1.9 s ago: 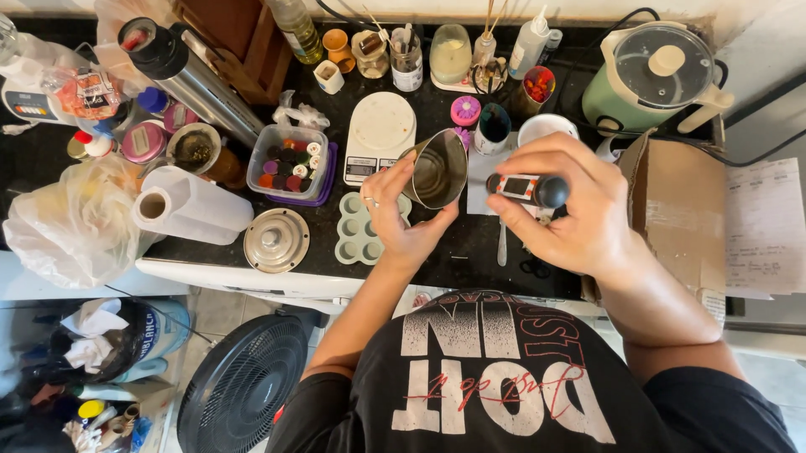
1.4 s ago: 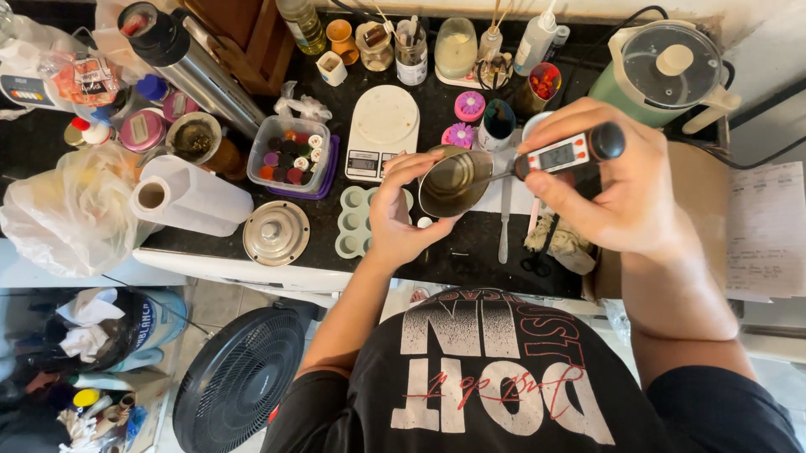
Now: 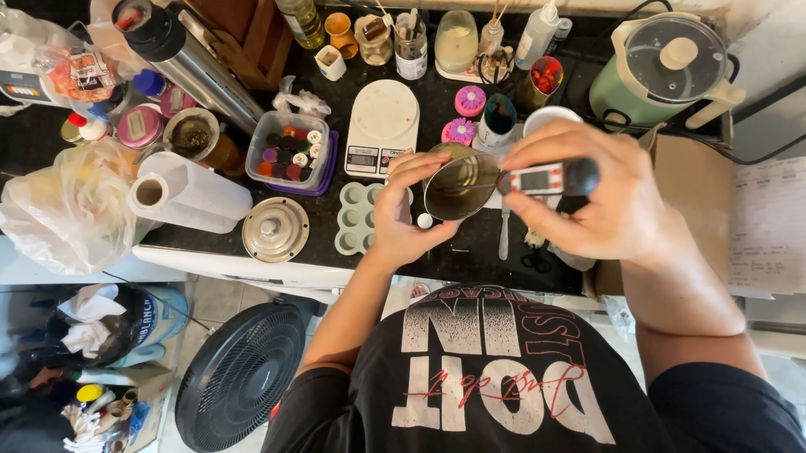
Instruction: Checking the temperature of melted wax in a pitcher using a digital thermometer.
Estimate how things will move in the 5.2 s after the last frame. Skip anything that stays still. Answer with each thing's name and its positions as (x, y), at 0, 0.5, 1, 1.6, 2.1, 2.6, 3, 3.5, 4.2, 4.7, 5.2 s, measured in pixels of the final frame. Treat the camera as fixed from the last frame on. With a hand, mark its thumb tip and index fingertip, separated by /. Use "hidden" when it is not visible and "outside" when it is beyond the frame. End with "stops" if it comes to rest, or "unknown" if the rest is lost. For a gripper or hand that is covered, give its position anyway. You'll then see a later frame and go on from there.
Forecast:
digital probe thermometer: (533, 180) (527, 191) (552, 175) (544, 140) (537, 164) (525, 186) (534, 181) (528, 185) (528, 174) (521, 185) (514, 194)
left hand: (460, 211)/(438, 172) (462, 212)/(444, 173) (462, 211)/(439, 171) (461, 200)/(431, 163) (461, 203)/(440, 172) (461, 207)/(442, 174) (458, 208)/(438, 176) (460, 203)/(438, 173) stops
right hand: (510, 191)/(519, 163) (506, 202)/(513, 171) (531, 192)/(530, 160) (522, 167)/(513, 138) (512, 175)/(510, 158) (506, 194)/(500, 173) (506, 198)/(508, 170) (504, 198)/(511, 174) (504, 186)/(511, 162) (500, 191)/(508, 166) (495, 199)/(505, 170)

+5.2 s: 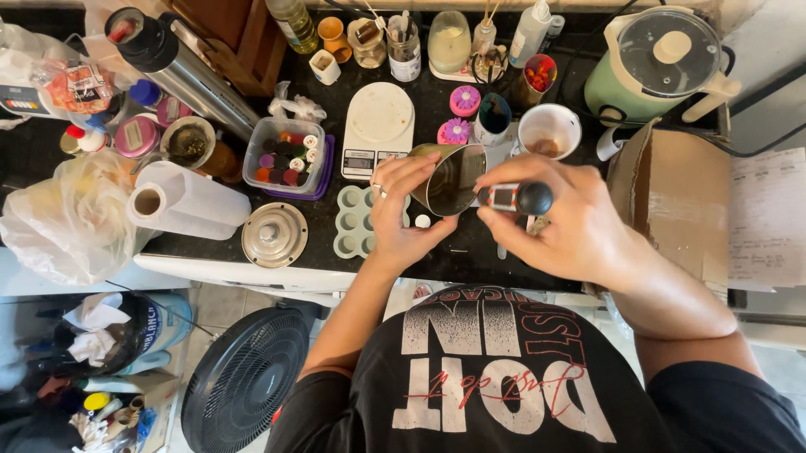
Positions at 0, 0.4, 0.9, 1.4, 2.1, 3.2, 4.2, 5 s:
gold metal can pitcher: (450, 177) (449, 178) (448, 175) (445, 175) (425, 172) stops
digital probe thermometer: (505, 196) (516, 176) (511, 184) (506, 193) (545, 151) (530, 206) (537, 204) (541, 201)
left hand: (455, 201)/(432, 170) (454, 201)/(432, 170) (454, 197)/(432, 168) (452, 199)/(430, 168) (437, 195)/(404, 168) (446, 200)/(415, 185) (449, 202)/(418, 184) (453, 203)/(420, 184)
right hand: (486, 202)/(495, 172) (490, 191)/(498, 168) (490, 191)/(500, 167) (487, 198)/(495, 173) (523, 169)/(512, 146) (494, 214)/(492, 196) (502, 208)/(500, 192) (507, 207)/(507, 189)

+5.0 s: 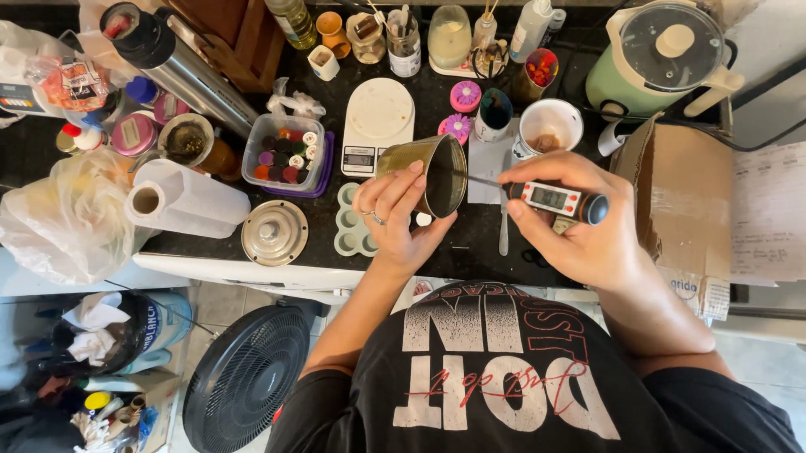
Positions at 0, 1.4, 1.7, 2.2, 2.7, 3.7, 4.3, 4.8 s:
gold metal can pitcher: (427, 172) (415, 172) (417, 171) (422, 173) (413, 178) (404, 181) stops
digital probe thermometer: (545, 198) (521, 215) (535, 201) (547, 194) (538, 193) (558, 176) (530, 219) (536, 205)
left hand: (455, 200)/(422, 181) (441, 193)/(412, 175) (446, 191)/(414, 175) (454, 190)/(419, 175) (447, 193)/(413, 182) (432, 195)/(397, 193) (441, 196)/(409, 194) (444, 197)/(411, 194)
right hand: (511, 203)/(511, 185) (489, 210)/(487, 193) (499, 208)/(500, 190) (507, 200)/(506, 183) (505, 196)/(501, 180) (532, 197)/(518, 169) (499, 217)/(494, 196) (501, 213)/(497, 193)

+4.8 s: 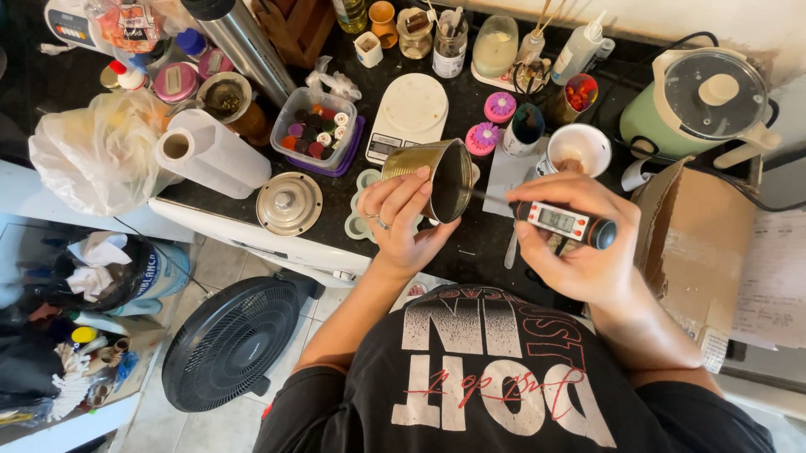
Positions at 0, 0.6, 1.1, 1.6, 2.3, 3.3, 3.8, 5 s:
digital probe thermometer: (552, 219) (553, 222) (549, 225) (570, 197) (551, 227) (554, 236) (536, 237) (541, 233)
right hand: (516, 221)/(516, 200) (518, 222)/(515, 203) (519, 221)/(518, 200) (540, 204)/(540, 180) (514, 225)/(520, 201) (518, 232)/(523, 211) (503, 227)/(507, 207) (507, 224)/(507, 208)

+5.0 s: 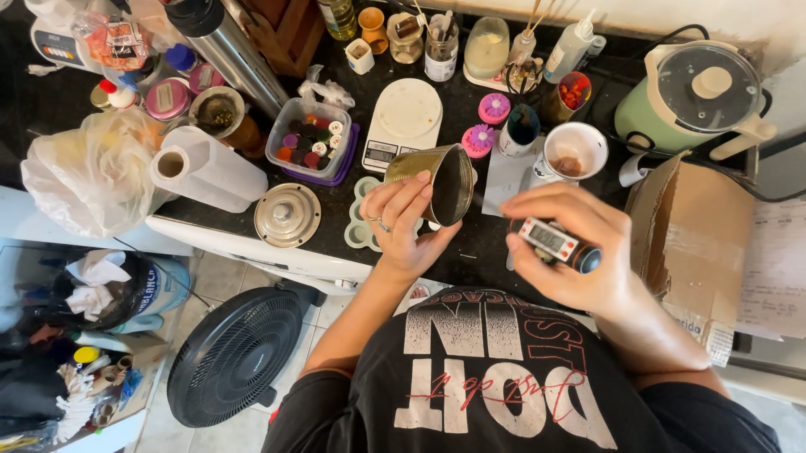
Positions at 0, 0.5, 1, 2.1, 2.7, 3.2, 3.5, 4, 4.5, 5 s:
digital probe thermometer: (545, 239) (556, 244) (558, 235) (567, 197) (557, 235) (553, 230) (557, 232) (547, 246) (553, 231) (532, 235)
right hand: (511, 231)/(509, 215) (516, 235)/(511, 219) (520, 227)/(515, 213) (539, 207)/(533, 173) (521, 234)/(515, 212) (521, 228)/(516, 203) (521, 234)/(515, 211) (515, 239)/(510, 214) (516, 235)/(507, 211) (505, 228)/(499, 202)

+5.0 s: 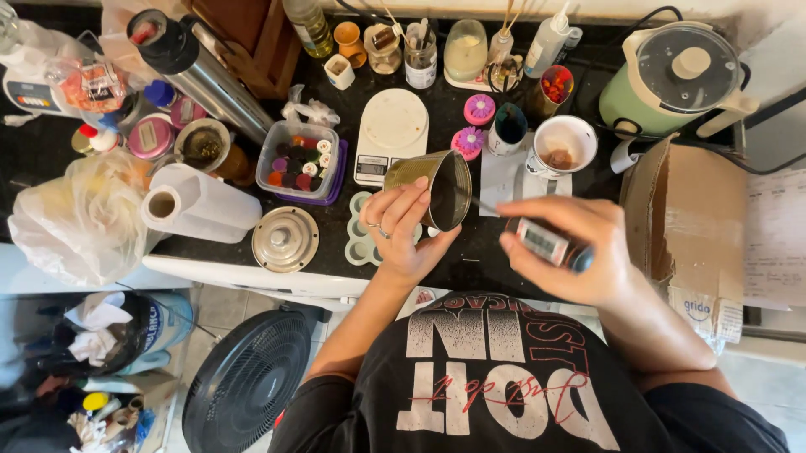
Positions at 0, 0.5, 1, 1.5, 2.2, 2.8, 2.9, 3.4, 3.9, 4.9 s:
gold metal can pitcher: (432, 187) (421, 189) (418, 190) (416, 179) (417, 174) (411, 179) stops
digital probe thermometer: (540, 240) (511, 262) (513, 259) (513, 236) (511, 228) (512, 236) (501, 249) (505, 239) (490, 250) (486, 252)
left hand: (460, 205)/(428, 197) (445, 210)/(414, 197) (441, 213)/(412, 197) (440, 201)/(409, 185) (439, 199)/(411, 178) (434, 203)/(405, 186) stops
right hand: (512, 236)/(503, 211) (486, 250)/(476, 227) (480, 255)/(473, 232) (480, 237)/(473, 212) (481, 228)/(474, 207) (477, 238)/(472, 216) (474, 240)/(469, 217) (470, 239)/(463, 218) (467, 241)/(460, 217) (461, 244)/(453, 219)

